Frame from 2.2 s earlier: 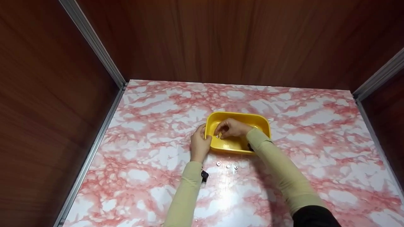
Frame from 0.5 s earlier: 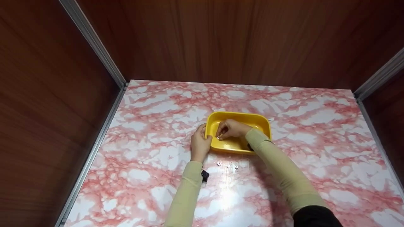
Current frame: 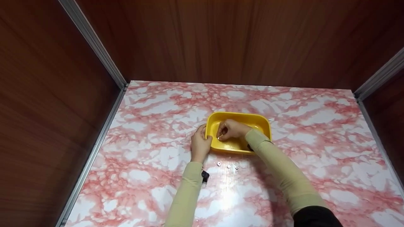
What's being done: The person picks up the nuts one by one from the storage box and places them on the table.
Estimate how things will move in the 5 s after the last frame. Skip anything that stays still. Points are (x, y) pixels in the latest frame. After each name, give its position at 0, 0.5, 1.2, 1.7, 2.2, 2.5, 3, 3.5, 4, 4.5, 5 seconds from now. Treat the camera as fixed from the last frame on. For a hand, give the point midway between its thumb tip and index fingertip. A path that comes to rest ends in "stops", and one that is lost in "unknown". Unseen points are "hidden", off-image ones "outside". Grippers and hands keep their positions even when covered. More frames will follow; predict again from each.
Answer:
small silver metal nut: (219, 138) (219, 138) (219, 135) (219, 134) (220, 133) (221, 131) (222, 129) (223, 128) (224, 128) (225, 129) (227, 130)
right hand: (222, 136) (221, 136) (222, 135) (222, 134) (224, 132) (225, 130) (226, 128) (228, 126) (228, 128) (228, 128) (231, 129)

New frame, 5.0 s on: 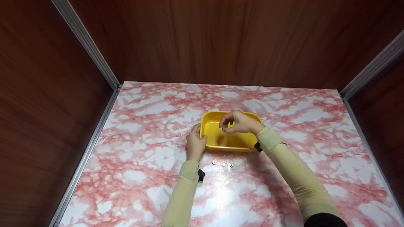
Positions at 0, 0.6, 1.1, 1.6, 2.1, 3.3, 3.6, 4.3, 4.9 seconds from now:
small silver metal nut: (222, 129) (224, 133) (226, 137) (229, 141) (232, 146) (239, 157) (240, 161) (241, 165) (241, 169)
right hand: (225, 128) (226, 132) (230, 136) (233, 140) (235, 145) (243, 157) (244, 159) (245, 164) (245, 167)

